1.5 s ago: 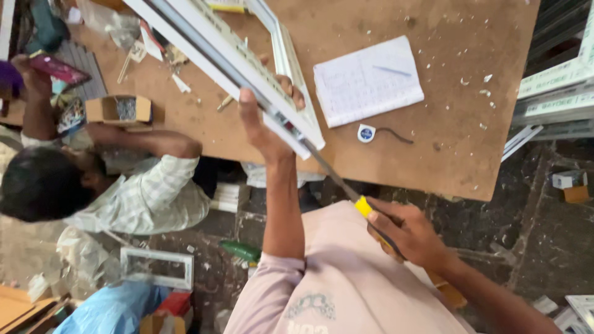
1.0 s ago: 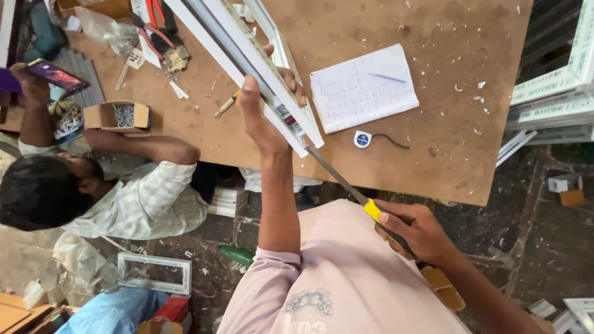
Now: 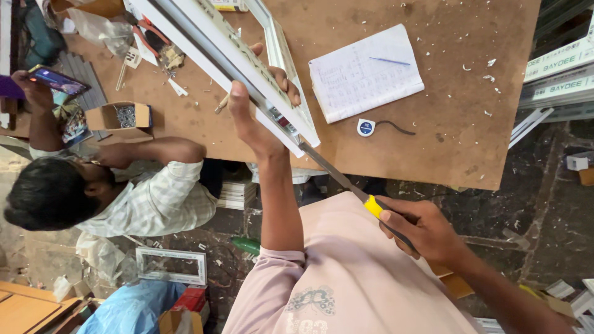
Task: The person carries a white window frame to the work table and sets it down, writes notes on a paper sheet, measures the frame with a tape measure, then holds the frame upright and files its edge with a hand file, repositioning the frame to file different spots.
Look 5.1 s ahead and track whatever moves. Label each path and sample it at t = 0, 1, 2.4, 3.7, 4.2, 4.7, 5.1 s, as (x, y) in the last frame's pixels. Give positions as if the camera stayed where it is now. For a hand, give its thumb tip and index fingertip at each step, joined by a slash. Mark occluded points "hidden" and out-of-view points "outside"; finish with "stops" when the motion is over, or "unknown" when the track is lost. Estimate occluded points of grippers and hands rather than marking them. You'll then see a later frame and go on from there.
white window frame: (227, 56) (217, 59) (230, 47) (242, 60) (265, 64) (294, 24) (289, 24)
hand file with yellow and black handle: (360, 195) (343, 202) (353, 194) (362, 197) (370, 198) (386, 182) (393, 177)
left hand: (233, 86)/(259, 47) (223, 91)/(248, 52) (234, 80)/(259, 42) (242, 78)/(264, 38) (264, 74)/(282, 41) (291, 24)/(309, 31) (288, 23)/(308, 23)
right hand: (387, 215)/(374, 202) (366, 227)/(354, 208) (374, 212)/(360, 201) (381, 213)/(365, 206) (388, 222)/(374, 205) (394, 228)/(402, 194) (396, 226)/(408, 194)

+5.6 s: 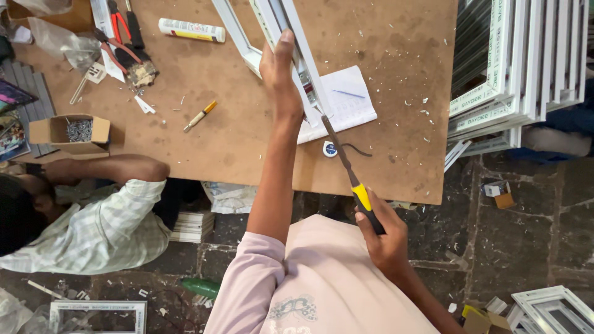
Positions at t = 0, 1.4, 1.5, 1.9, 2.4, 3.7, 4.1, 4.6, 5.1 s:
white window frame: (281, 32) (260, 23) (259, 22) (255, 16) (251, 19) (280, 7) (280, 7) (280, 5) (289, 14)
hand file with yellow and black handle: (354, 178) (350, 169) (348, 168) (349, 160) (355, 142) (361, 164) (361, 164) (362, 162) (363, 167)
left hand: (283, 35)/(293, 46) (272, 38)/(286, 45) (271, 36)/(286, 47) (267, 34)/(283, 43) (253, 26)/(272, 39) (296, 19)/(309, 33) (294, 15)/(307, 27) (295, 15)/(308, 29) (300, 25)/(312, 42)
right hand: (360, 215)/(368, 190) (356, 206)/(363, 181) (355, 203)/(363, 178) (357, 195)/(365, 169) (372, 171)/(374, 145) (363, 202)/(375, 178) (364, 203)/(375, 178) (364, 200)/(376, 176) (368, 203)/(377, 181)

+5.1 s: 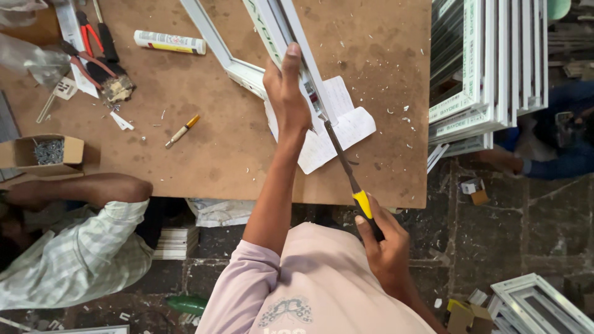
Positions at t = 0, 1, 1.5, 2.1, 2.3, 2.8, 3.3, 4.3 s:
white window frame: (277, 37) (283, 33) (283, 36) (248, 19) (245, 14) (232, 10) stops
hand file with yellow and black handle: (354, 183) (351, 178) (352, 179) (338, 187) (333, 179) (312, 160) stops
left hand: (289, 49)/(300, 62) (292, 42)/(302, 51) (292, 49)/(300, 61) outside/(258, 22) outside/(254, 19) outside/(244, 8) outside/(243, 12) outside/(239, 10)
right hand: (360, 218)/(368, 195) (359, 213)/(365, 187) (358, 217)/(367, 192) (350, 223)/(354, 197) (345, 215)/(351, 188) (325, 197)/(329, 169) (326, 201)/(331, 173) (325, 195)/(331, 168)

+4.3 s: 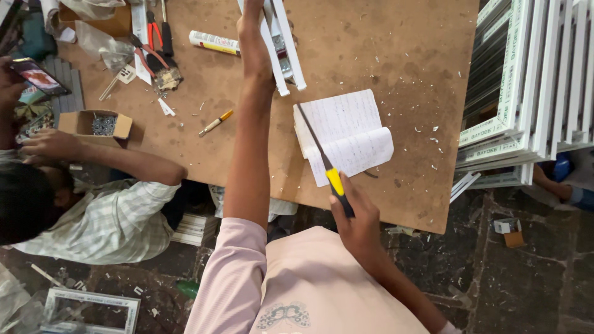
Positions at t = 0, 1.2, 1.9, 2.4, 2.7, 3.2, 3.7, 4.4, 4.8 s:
white window frame: (271, 19) (273, 8) (272, 11) (273, 12) (265, 24) (269, 35) (258, 46) (253, 50) (261, 47)
hand file with yellow and black handle: (327, 162) (314, 131) (311, 144) (315, 137) (307, 163) (313, 168) (307, 171) (322, 192) (324, 183)
left hand: outside/(277, 16) outside outside outside/(279, 9) (249, 2)/(275, 18) (256, 14)/(279, 30) (245, 33)/(273, 38) (235, 38)/(266, 39) (247, 36)/(274, 42)
right hand: (333, 197)/(342, 171) (313, 170)/(326, 146) (314, 178)/(324, 154) (316, 175)/(329, 150) (314, 196)/(322, 171) (318, 203)/(328, 179) (314, 204)/(322, 180) (335, 221)/(329, 210) (333, 218)/(333, 202)

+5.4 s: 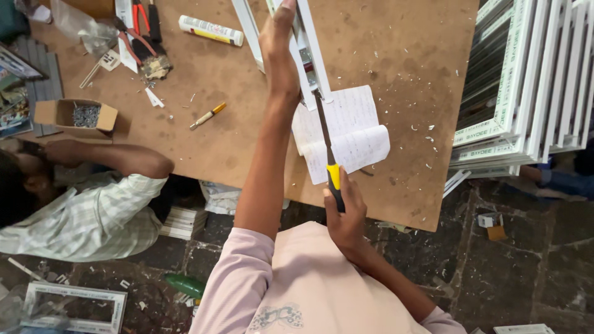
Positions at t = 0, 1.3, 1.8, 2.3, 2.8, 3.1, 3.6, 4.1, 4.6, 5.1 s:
white window frame: (293, 23) (283, 1) (273, 15) (271, 16) (268, 18) (257, 13) (273, 6) (288, 22) (299, 57) (274, 72)
hand file with yellow and black handle: (330, 156) (342, 139) (326, 149) (321, 151) (327, 146) (327, 137) (345, 133) (379, 182) (373, 200) (368, 207)
left hand: (283, 6)/(298, 20) outside/(290, 1) outside/(286, 15) outside/(283, 20) outside/(280, 17) outside/(271, 13) outside/(288, 11) (288, 30)/(298, 45) (313, 88)/(318, 82) (292, 107)/(307, 95)
right hand: (327, 191)/(341, 168) (348, 166)/(355, 144) (332, 179)/(342, 158) (323, 186)/(335, 161) (333, 176)/(340, 152) (337, 165)/(341, 141) (355, 158)/(361, 136) (394, 216)/(403, 191) (381, 240)/(392, 212) (380, 247)/(388, 217)

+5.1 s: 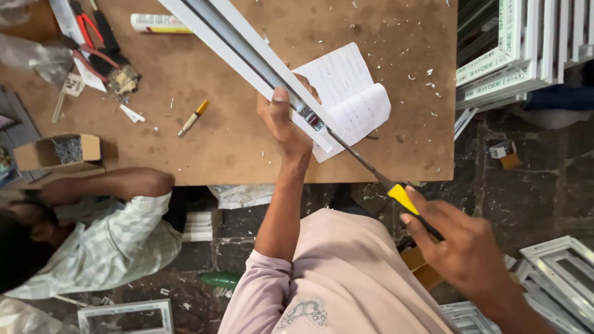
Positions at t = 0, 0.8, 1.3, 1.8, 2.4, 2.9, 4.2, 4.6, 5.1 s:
white window frame: (246, 56) (235, 70) (223, 63) (220, 62) (225, 65) (229, 67) (197, 61) (199, 59) (221, 52)
hand file with yellow and black handle: (384, 180) (367, 170) (357, 183) (347, 188) (331, 181) (333, 182) (325, 179) (370, 175) (294, 173)
left hand: (277, 92)/(290, 73) (248, 93)/(264, 66) (227, 80)/(252, 55) (222, 76)/(249, 50) (228, 84)/(252, 59) (237, 84)/(258, 56) (202, 84)/(225, 56) (215, 86)/(236, 56) (245, 85)/(260, 60)
right hand: (406, 220)/(408, 187) (396, 196)/(392, 168) (372, 207)/(377, 186) (361, 206)/(354, 191) (346, 201)/(339, 178) (346, 204)/(343, 178) (345, 201)/(329, 183) (343, 201)/(351, 198) (310, 173)/(318, 167)

